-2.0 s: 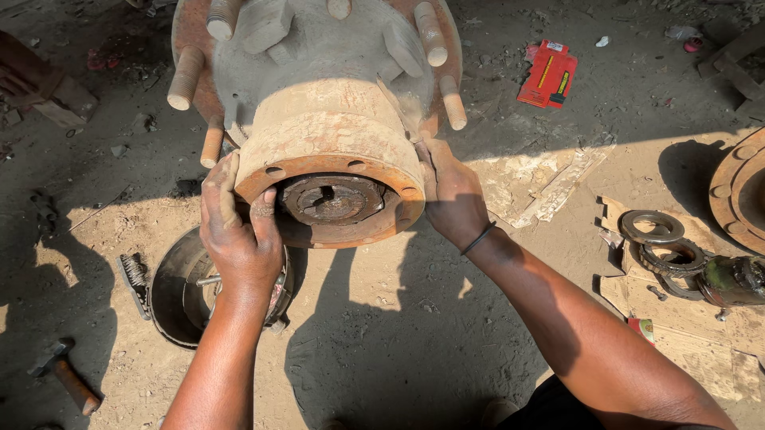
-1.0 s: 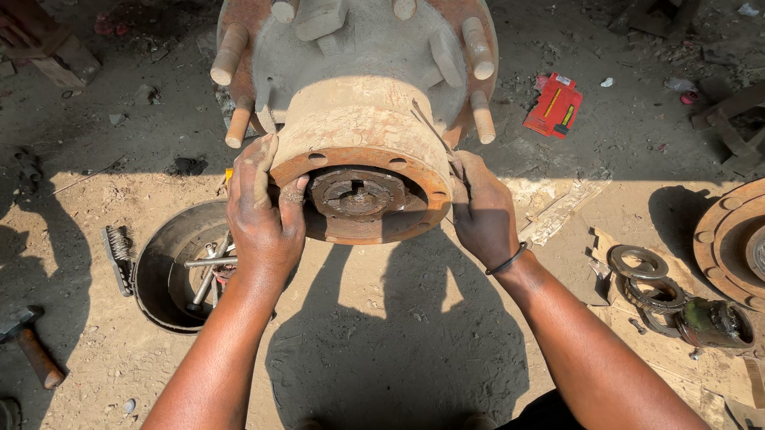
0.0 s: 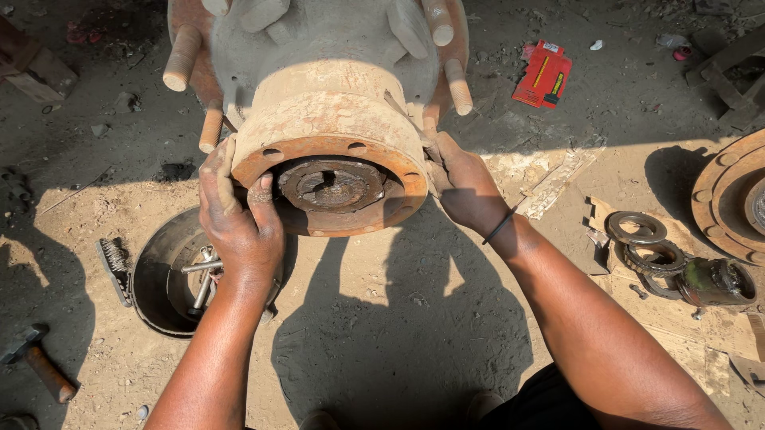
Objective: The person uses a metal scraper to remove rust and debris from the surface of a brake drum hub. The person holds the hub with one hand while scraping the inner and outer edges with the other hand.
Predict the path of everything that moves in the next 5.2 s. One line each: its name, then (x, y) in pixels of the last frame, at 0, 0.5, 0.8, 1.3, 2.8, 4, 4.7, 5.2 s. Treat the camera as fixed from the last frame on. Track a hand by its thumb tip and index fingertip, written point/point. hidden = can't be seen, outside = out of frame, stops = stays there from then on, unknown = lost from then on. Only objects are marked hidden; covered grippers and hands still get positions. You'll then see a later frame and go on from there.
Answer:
metal scraper knife: (415, 128) (420, 128) (417, 133) (410, 128) (419, 111) (432, 64) (434, 72) (439, 71)
left hand: (262, 176)/(231, 148) (260, 178)/(228, 149) (260, 180)/(226, 154) (257, 181)/(223, 157) (276, 178)/(224, 149) (309, 181)/(255, 121) stops
right hand: (424, 163)/(428, 144) (416, 162)/(431, 109) (418, 157)/(439, 106) (422, 173)/(416, 143) (440, 139)/(441, 114) (447, 100)/(447, 68) (446, 111)/(443, 86) (448, 109)/(443, 77)

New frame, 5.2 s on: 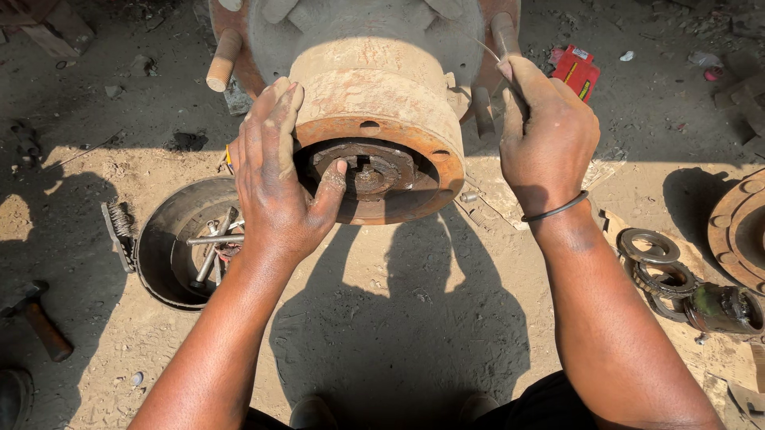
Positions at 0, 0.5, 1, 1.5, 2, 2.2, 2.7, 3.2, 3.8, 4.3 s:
metal scraper knife: (494, 56) (472, 70) (478, 47) (456, 69) (475, 80) (480, 87) (476, 78) (467, 78) (474, 75) (474, 84)
right hand: (496, 98)/(498, 63) (485, 107)/(494, 69) (491, 99)/(491, 64) (480, 115)/(483, 80) (502, 121)/(499, 92) (494, 120)/(493, 86) (488, 101)/(486, 63) (480, 109)/(478, 76) (483, 101)/(489, 71) (480, 112)/(488, 94)

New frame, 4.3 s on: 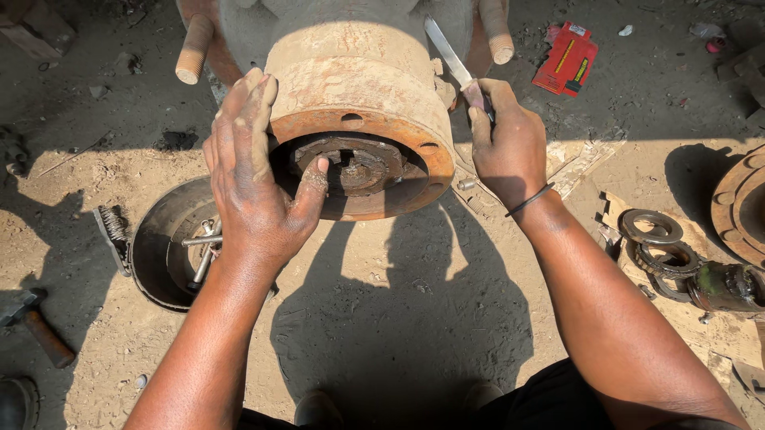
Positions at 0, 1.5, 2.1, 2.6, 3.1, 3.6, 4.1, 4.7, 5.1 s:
metal scraper knife: (460, 74) (457, 95) (468, 104) (449, 99) (447, 109) (448, 108) (442, 95) (435, 100) (442, 101)
left hand: (323, 159)/(267, 97) (326, 154)/(265, 87) (326, 154)/(272, 88) (302, 142)/(274, 91) (289, 138)/(271, 95) (278, 143)/(253, 106) (312, 156)/(267, 94) (289, 139)/(259, 91) (291, 138)/(260, 90)
right hand: (467, 104)/(475, 85) (474, 127)/(471, 110) (481, 139)/(484, 115) (470, 144)/(470, 115) (462, 138)/(462, 117) (458, 138)/(456, 117) (462, 125)/(461, 104) (457, 126)/(452, 108) (470, 127)/(459, 116)

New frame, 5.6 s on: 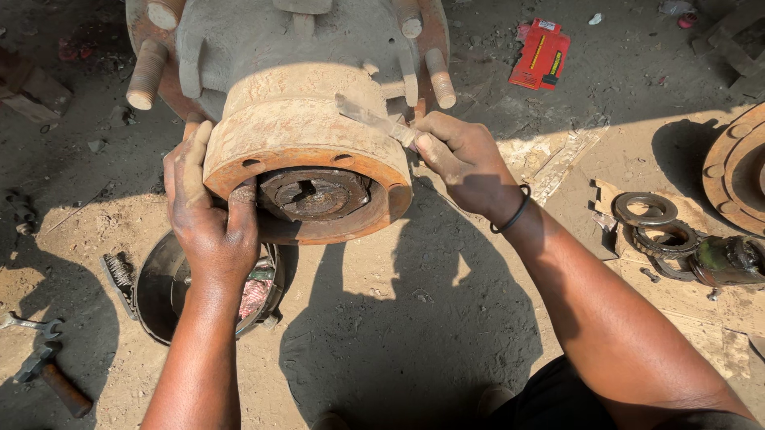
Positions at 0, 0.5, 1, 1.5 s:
metal scraper knife: (390, 128) (400, 106) (399, 111) (395, 118)

